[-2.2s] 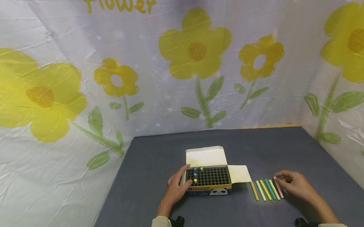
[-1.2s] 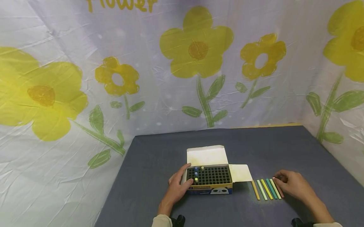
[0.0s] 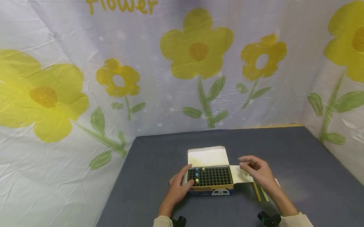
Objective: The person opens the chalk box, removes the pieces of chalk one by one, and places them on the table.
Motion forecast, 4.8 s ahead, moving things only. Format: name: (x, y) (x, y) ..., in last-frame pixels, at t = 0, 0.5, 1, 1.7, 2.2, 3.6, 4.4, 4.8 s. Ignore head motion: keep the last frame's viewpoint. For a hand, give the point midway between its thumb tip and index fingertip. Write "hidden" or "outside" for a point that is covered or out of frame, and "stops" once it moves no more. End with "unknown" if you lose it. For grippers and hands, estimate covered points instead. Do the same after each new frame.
yellow-green chalk stick: (204, 169) (204, 169) (204, 169) (204, 169) (204, 169) (204, 163) (213, 166) (229, 168)
right hand: (236, 162) (216, 165) (205, 168) (200, 170) (200, 170) (200, 159) (211, 157) (226, 158)

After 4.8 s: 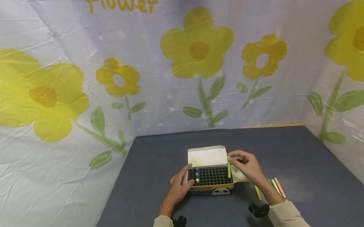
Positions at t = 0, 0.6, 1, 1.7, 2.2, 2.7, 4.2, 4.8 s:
yellow-green chalk stick: (229, 167) (255, 171) (275, 177) (284, 187) stops
right hand: (226, 158) (250, 161) (267, 167) (274, 177) (274, 178) (266, 167) (204, 173) (194, 180)

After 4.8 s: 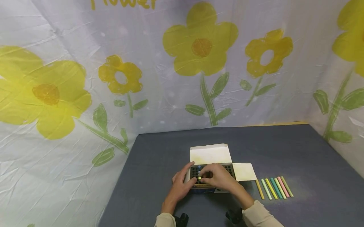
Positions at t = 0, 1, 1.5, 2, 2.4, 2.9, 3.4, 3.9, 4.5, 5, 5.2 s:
pale yellow chalk stick: (200, 178) (199, 177) (200, 174) (212, 167) (228, 165) (248, 169) (270, 172) (288, 180) (294, 186) stops
right hand: (196, 178) (195, 176) (196, 168) (209, 159) (225, 156) (244, 159) (264, 162) (278, 169) (281, 176) (280, 172) (275, 167)

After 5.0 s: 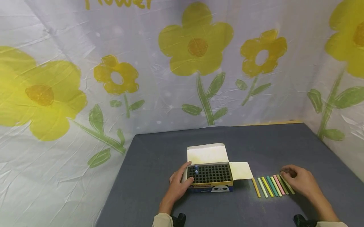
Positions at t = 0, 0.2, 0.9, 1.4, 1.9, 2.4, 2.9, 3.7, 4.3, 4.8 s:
light blue chalk stick: (197, 172) (197, 172) (197, 172) (197, 172) (197, 172) (197, 172) (197, 172) (196, 170) (196, 168) (205, 165)
right hand: (276, 170) (271, 165) (240, 162) (221, 163) (206, 166) (198, 169) (194, 172) (192, 171) (192, 167) (202, 159)

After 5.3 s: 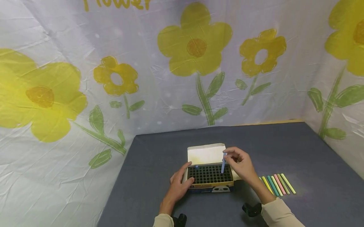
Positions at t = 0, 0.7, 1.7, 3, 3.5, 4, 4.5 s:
light blue chalk stick: (224, 163) (254, 167) (294, 181) stops
right hand: (221, 155) (250, 159) (283, 170) (271, 164) (255, 159) (239, 160) (221, 162)

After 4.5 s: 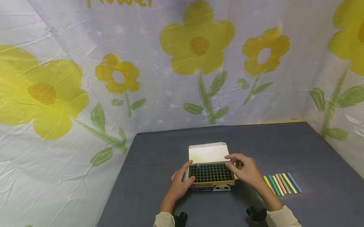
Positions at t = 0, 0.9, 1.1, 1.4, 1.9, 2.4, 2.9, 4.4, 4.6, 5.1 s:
dark blue chalk stick: (198, 166) (198, 166) (198, 166) (198, 166) (198, 166) (198, 165) (197, 163) (217, 167) (224, 167) (244, 168)
right hand: (222, 161) (201, 166) (198, 167) (196, 167) (194, 167) (194, 165) (193, 163) (215, 158) (221, 158) (240, 160)

